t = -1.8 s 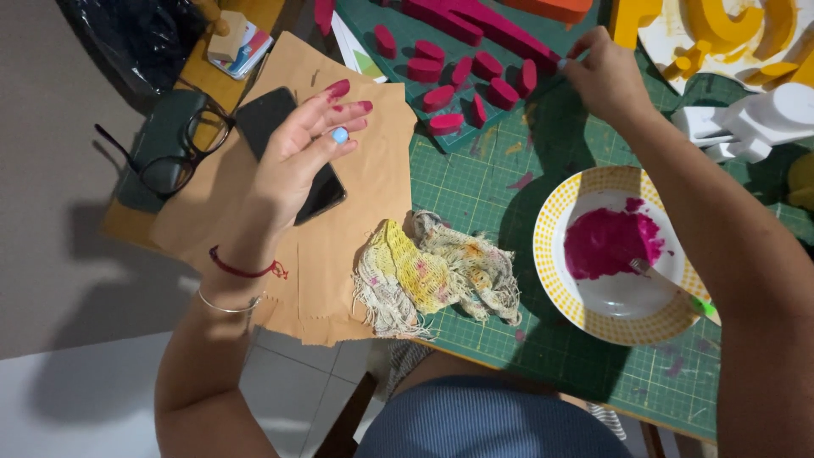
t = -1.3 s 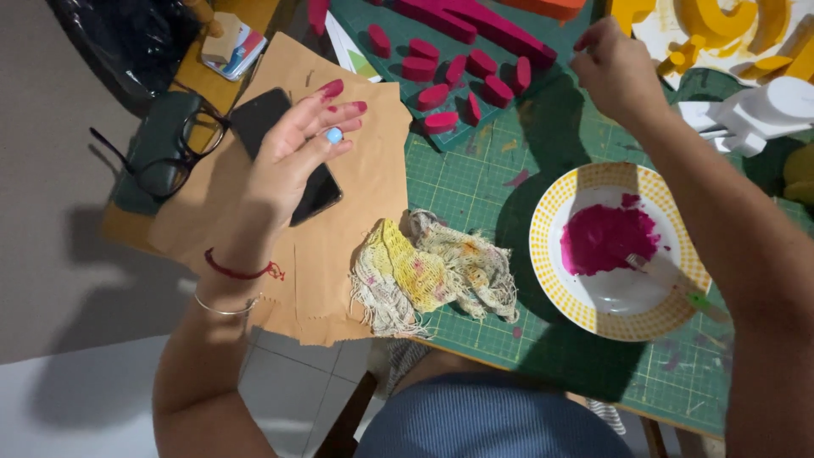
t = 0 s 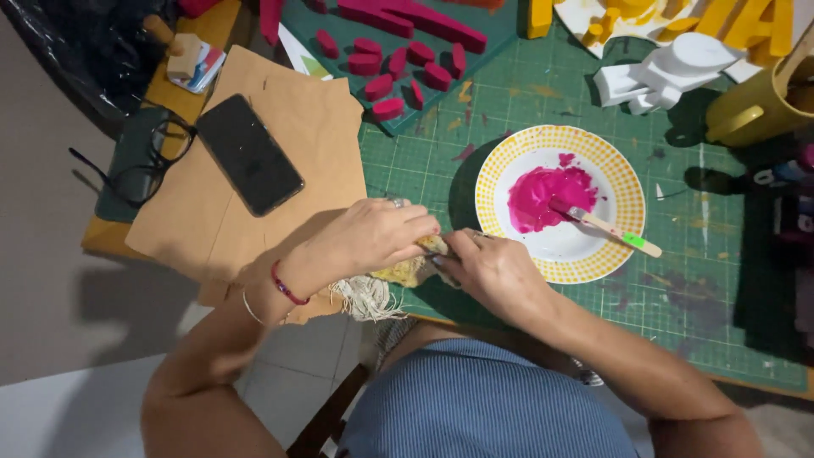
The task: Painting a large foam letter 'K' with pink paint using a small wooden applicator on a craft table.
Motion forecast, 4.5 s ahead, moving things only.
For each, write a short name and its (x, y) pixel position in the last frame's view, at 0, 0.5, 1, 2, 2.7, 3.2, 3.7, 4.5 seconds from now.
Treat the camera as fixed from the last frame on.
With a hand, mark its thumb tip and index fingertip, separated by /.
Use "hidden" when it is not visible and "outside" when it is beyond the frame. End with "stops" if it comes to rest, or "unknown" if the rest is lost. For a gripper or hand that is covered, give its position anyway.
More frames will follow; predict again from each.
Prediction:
magenta paint bottle: (783, 172) (783, 172) (783, 172) (783, 172) (783, 172) (788, 149) (728, 161) (660, 147)
left hand: (424, 252)/(437, 230) (407, 230)/(421, 224) (406, 259)/(414, 245) (363, 224)/(420, 207) (451, 266)/(480, 243) (489, 271)/(515, 248) (494, 274)/(521, 246) (573, 199)/(587, 138)
right hand: (443, 264)/(450, 245) (448, 269)/(438, 255) (442, 278)/(445, 271) (628, 225)/(636, 186) (791, 190)/outside (768, 160)/outside (715, 171)/(759, 124) (659, 153)/(687, 112)

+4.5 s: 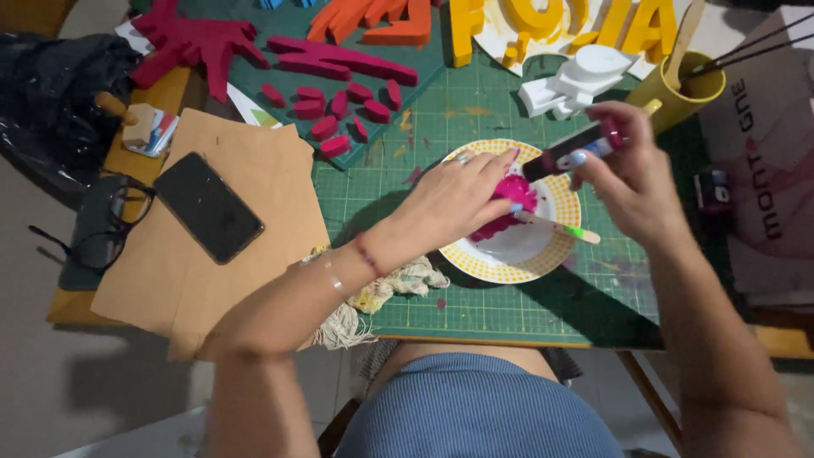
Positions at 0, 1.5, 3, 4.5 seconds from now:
magenta paint bottle: (575, 149) (526, 162) (659, 130) (686, 141)
left hand: (514, 205)/(515, 150) (468, 175)/(473, 180) (475, 156)/(478, 123) (465, 153)/(473, 123)
right hand: (576, 155)/(592, 116) (511, 178)/(520, 154) (631, 139)/(678, 107) (671, 142)/(713, 126)

